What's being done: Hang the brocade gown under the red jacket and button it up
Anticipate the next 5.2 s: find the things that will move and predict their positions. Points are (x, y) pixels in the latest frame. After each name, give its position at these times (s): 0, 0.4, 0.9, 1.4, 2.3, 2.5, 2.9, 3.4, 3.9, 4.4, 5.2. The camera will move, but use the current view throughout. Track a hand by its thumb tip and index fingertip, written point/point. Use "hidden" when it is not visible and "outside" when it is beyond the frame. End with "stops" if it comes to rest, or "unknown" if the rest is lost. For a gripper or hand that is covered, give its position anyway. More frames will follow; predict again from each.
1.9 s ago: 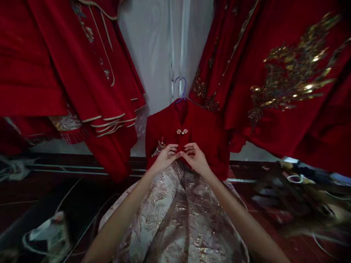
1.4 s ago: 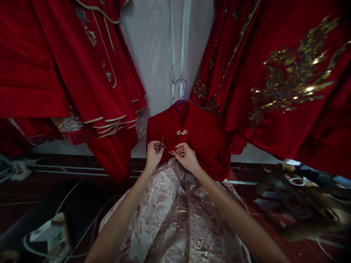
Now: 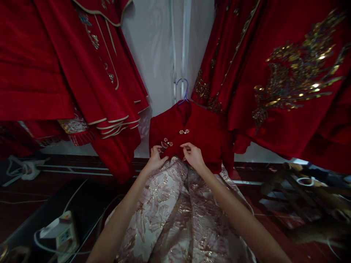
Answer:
left hand: (168, 156)/(162, 148) (175, 162)/(175, 157) (176, 167)/(172, 163) (173, 164)/(176, 162) (176, 168)/(174, 163) (178, 169)/(174, 163) (178, 169)/(178, 164) (177, 169)/(176, 166) (172, 157)/(174, 157) (172, 144)/(172, 144) (172, 144)/(172, 143)
right hand: (185, 149)/(181, 147) (189, 162)/(189, 155) (186, 165)/(185, 161) (182, 164)/(183, 160) (182, 165)/(181, 163) (187, 166)/(186, 163) (184, 168)/(183, 164) (182, 169)/(183, 165) (186, 167)/(187, 166) (190, 163)/(190, 163) (189, 164)/(190, 163)

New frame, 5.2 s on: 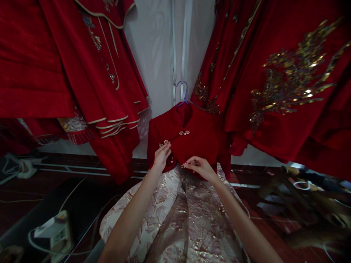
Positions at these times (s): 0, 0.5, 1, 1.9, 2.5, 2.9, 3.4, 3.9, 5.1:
red jacket with jeweled clasps: (189, 139) (189, 138) (190, 139) (189, 139) (182, 122) (185, 120) (184, 124) (159, 145) (159, 145)
pink brocade gown: (178, 213) (178, 213) (178, 213) (178, 213) (178, 213) (178, 213) (174, 194) (175, 192) (183, 198)
left hand: (170, 145)/(170, 144) (185, 137)/(188, 130) (185, 137)/(185, 132) (185, 132)/(185, 131) unknown
right hand: (186, 165)/(187, 164) (187, 170)/(188, 169) (188, 168)/(189, 167) (190, 141)/(190, 136) (206, 119)/(213, 115) (216, 119)/(218, 119) (219, 123)/(219, 124) (229, 119)/(226, 119) (234, 130)/(231, 129)

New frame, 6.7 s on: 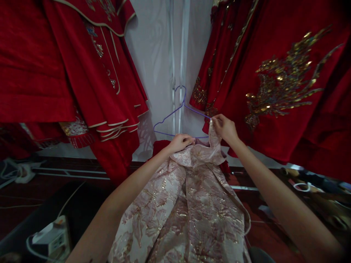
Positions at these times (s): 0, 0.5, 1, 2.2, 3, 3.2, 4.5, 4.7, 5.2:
red jacket with jeweled clasps: (160, 148) (160, 148) (160, 148) (160, 148) (160, 148) (160, 148) (160, 148) (160, 148) (156, 155)
left hand: (194, 139)/(195, 144) (150, 130)/(151, 130) (147, 132)/(148, 132) (151, 125)/(152, 124) (145, 133)/(145, 131) (148, 126)/(148, 124) (165, 121)/(165, 120) (156, 120)/(158, 121) (156, 154)/(153, 153)

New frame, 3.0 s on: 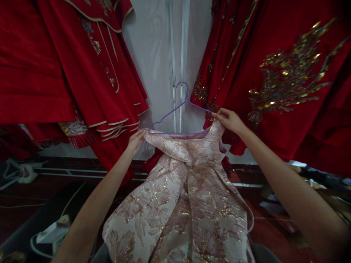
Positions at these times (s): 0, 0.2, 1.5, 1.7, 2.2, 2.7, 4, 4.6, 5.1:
red jacket with jeweled clasps: (155, 159) (155, 159) (155, 159) (155, 159) (157, 155) (158, 153) (165, 140) (159, 141) (173, 132)
pink brocade gown: (183, 199) (183, 199) (183, 200) (183, 200) (183, 197) (183, 197) (184, 199) (182, 195) (180, 215)
left hand: (146, 132)/(146, 130) (149, 125)/(149, 123) (166, 120)/(166, 118) (157, 119)/(159, 120) (157, 153)/(154, 152) (159, 155)/(158, 153) (176, 107)/(172, 109) (167, 113)/(167, 117) (167, 113)/(167, 117)
right hand: (214, 115)/(218, 119) (215, 114)/(219, 119) (213, 116)/(218, 120) (213, 116)/(218, 120) (213, 117)/(216, 121) (213, 117)/(217, 121) (213, 113)/(217, 121) (189, 127)/(188, 128) (197, 124)/(194, 122)

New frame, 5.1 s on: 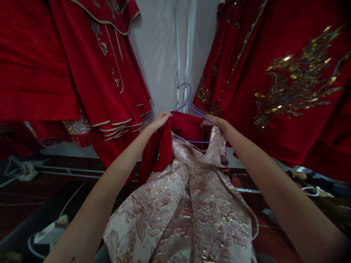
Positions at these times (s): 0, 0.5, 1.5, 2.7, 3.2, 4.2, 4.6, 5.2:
red jacket with jeweled clasps: (178, 133) (188, 129) (188, 145) (190, 144) stops
left hand: (171, 114)/(171, 118) (176, 117)/(174, 122) (182, 135)/(183, 129) (184, 133)/(184, 131) (187, 131)/(186, 130) (186, 137)/(186, 135) (188, 136)/(189, 135) (177, 149)/(178, 144)
right hand: (201, 126)/(199, 124) (243, 117)/(238, 113) (183, 130)/(185, 128) (186, 131)/(187, 129) (187, 132)/(188, 129) (187, 135)/(188, 132) (189, 131)/(189, 130) (190, 154)/(190, 150)

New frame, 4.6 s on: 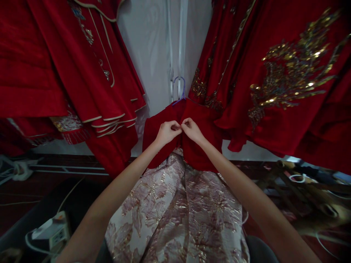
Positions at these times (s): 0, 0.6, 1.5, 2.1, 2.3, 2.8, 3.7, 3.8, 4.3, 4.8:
left hand: (181, 130)/(182, 129) (171, 144)/(172, 138) (168, 146)/(164, 141) (171, 146)/(165, 140) (163, 143)/(159, 139) (160, 140)/(158, 140) (164, 143)/(164, 141) stops
right hand: (182, 125)/(183, 124) (184, 148)/(184, 143) (184, 155)/(183, 144) (195, 150)/(193, 143) (192, 154)/(188, 149) (186, 158)/(183, 151) (167, 143)/(165, 141) stops

